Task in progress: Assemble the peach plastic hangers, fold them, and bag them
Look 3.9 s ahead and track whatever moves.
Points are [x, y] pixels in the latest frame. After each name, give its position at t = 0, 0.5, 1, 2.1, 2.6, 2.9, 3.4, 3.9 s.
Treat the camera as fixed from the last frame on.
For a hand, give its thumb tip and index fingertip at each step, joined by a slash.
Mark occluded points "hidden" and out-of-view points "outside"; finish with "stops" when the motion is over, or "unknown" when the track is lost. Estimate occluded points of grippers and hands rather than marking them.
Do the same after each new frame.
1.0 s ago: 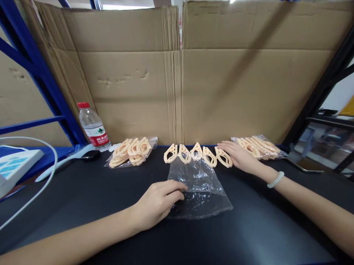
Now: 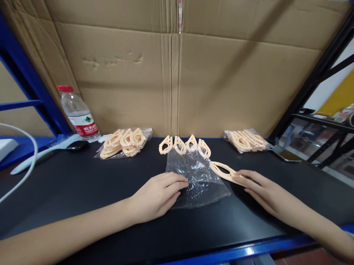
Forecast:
peach folding plastic hanger: [226, 173] [232, 181] [231, 178] [232, 216] [216, 200] [208, 192] [197, 180] [198, 179]
left hand: [179, 192]/[190, 188] [179, 191]/[192, 187] [179, 190]/[192, 187] [180, 192]/[191, 188] [180, 193]/[192, 190] [181, 196]/[194, 190] [181, 196]/[198, 190] [183, 203]/[201, 193]
right hand: [247, 189]/[232, 177] [255, 201]/[241, 187] [256, 196]/[246, 191] outside/[241, 253] unknown

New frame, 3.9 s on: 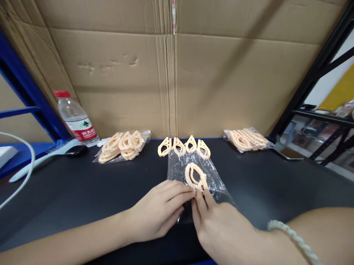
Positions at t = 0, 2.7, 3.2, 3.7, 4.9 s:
peach folding plastic hanger: [197, 181] [199, 169] stops
peach folding plastic hanger: [203, 149] [252, 215] [227, 214] [197, 213] [175, 170]
clear plastic bag: [199, 180] [197, 188] [199, 189] [197, 189] [197, 191]
left hand: [182, 207]/[200, 197] [181, 213]/[202, 194] [181, 215]/[202, 195] [181, 217]/[203, 194] [177, 220]/[202, 193]
right hand: [201, 217]/[192, 198] outside/[278, 253] unknown

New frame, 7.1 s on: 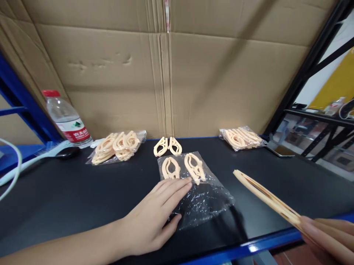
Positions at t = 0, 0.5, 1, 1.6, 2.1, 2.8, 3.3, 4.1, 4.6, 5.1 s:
peach folding plastic hanger: [204, 167] [196, 173] [192, 166] stops
peach folding plastic hanger: [175, 146] [175, 146] [175, 146] [177, 146] [210, 151] [228, 182] [204, 177] [169, 170] [166, 168] [166, 168]
clear plastic bag: [195, 189] [187, 186] [187, 186] [189, 188] [193, 187] [192, 185] [191, 186] [184, 179] [188, 188] [185, 189]
left hand: [175, 212]/[194, 188] [173, 214]/[194, 187] [172, 216]/[194, 188] [171, 218]/[195, 195] [172, 214]/[196, 192] [174, 211]/[194, 190] [175, 212]/[194, 188] [169, 216]/[186, 179] [176, 234]/[191, 191] [178, 230]/[191, 194]

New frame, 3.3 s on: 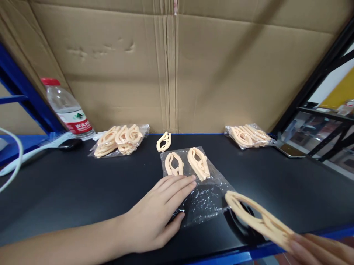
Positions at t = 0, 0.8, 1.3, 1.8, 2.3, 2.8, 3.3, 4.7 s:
peach folding plastic hanger: [208, 175] [172, 166] [170, 165] [170, 165] [170, 165] [170, 165] [170, 165] [173, 169]
peach folding plastic hanger: [164, 142] [164, 142] [164, 142] [170, 142] [231, 145] [205, 201] [183, 161] [188, 167]
clear plastic bag: [196, 184] [189, 176] [193, 187] [190, 188] [194, 185] [195, 184] [186, 182] [188, 170]
left hand: [178, 210]/[199, 187] [172, 214]/[191, 178] [179, 234]/[196, 190] [181, 230]/[196, 193] [178, 218]/[198, 189] [177, 210]/[196, 182] [175, 214]/[194, 185] [162, 181]/[166, 186]

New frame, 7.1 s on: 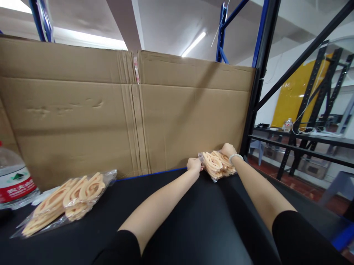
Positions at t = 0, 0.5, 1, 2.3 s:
right hand: [219, 146]/[222, 145] [205, 139]/[203, 135] [163, 172]/[162, 172] unknown

